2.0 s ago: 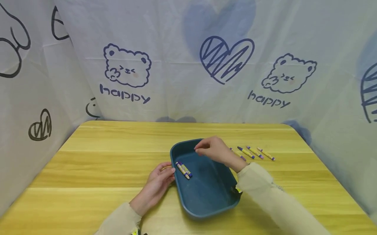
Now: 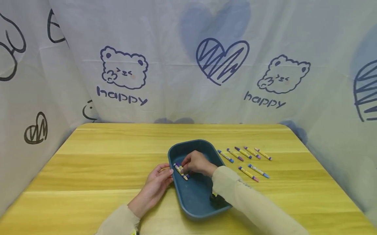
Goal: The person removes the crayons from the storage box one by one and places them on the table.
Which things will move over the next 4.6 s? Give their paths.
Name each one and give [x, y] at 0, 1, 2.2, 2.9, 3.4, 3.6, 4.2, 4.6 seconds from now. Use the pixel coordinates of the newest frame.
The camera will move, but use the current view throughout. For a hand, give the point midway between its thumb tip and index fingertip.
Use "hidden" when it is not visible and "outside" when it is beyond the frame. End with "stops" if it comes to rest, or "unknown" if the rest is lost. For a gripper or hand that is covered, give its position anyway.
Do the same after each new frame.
purple crayon with yellow wrapper: [183, 170] [186, 158] [196, 141] [229, 139] [244, 147] [249, 151] [257, 159] [266, 165]
right hand: [181, 167] [183, 155] [193, 139] [225, 137] [240, 144] [244, 147] [251, 156] [258, 162]

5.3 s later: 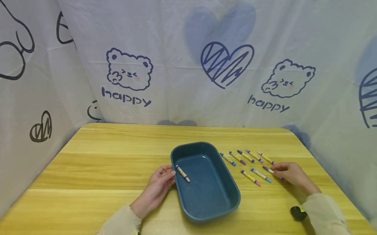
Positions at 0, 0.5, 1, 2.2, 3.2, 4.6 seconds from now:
right hand: [266, 168] [265, 168] [268, 163] [218, 146] [187, 151] [180, 166]

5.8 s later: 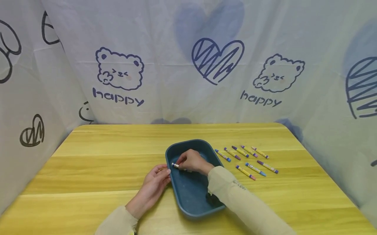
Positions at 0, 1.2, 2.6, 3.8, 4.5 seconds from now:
pale peach crayon with yellow wrapper: [181, 168] [186, 151] [237, 149] [270, 161] [276, 166]
right hand: [177, 164] [181, 148] [228, 144] [260, 156] [266, 161]

